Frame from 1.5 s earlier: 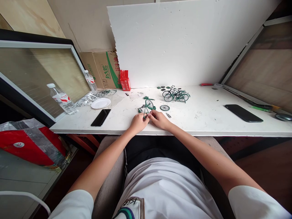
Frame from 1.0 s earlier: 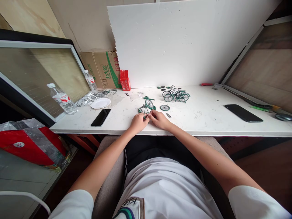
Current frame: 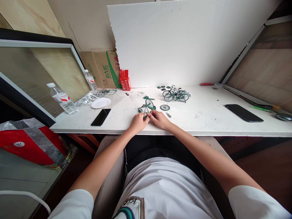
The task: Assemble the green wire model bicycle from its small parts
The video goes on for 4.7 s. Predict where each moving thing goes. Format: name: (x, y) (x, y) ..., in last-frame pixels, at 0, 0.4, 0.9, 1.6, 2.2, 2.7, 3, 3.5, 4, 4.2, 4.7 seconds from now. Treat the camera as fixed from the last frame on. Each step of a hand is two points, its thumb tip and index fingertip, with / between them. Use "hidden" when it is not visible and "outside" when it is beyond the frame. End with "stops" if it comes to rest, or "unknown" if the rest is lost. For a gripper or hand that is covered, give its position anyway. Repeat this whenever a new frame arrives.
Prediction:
partly assembled green model bicycle: (146, 108) (146, 108) (146, 108) (146, 108) (146, 108) (147, 108) (147, 108) (140, 107) (138, 106) (137, 106) (134, 106)
tiny metal screwdriver: (150, 114) (150, 114) (150, 114) (150, 114) (152, 112) (151, 113) (152, 112) (161, 104) (169, 98) (167, 102) (161, 100)
left hand: (148, 116)/(146, 121) (148, 116)/(146, 121) (148, 116)/(146, 121) (148, 116)/(147, 121) (148, 116)/(149, 118) (150, 117)/(149, 119) (149, 115)/(148, 120) (145, 108)/(146, 113) (144, 107)/(145, 111) (142, 106)/(144, 110) (138, 104)/(142, 109)
right hand: (148, 114)/(150, 117) (148, 114)/(150, 118) (148, 114)/(150, 117) (148, 113)/(150, 117) (151, 109)/(155, 116) (150, 110)/(156, 118) (151, 109)/(156, 117) (163, 101)/(162, 110) (167, 98)/(173, 102) (162, 105)/(169, 106) (160, 106)/(161, 106)

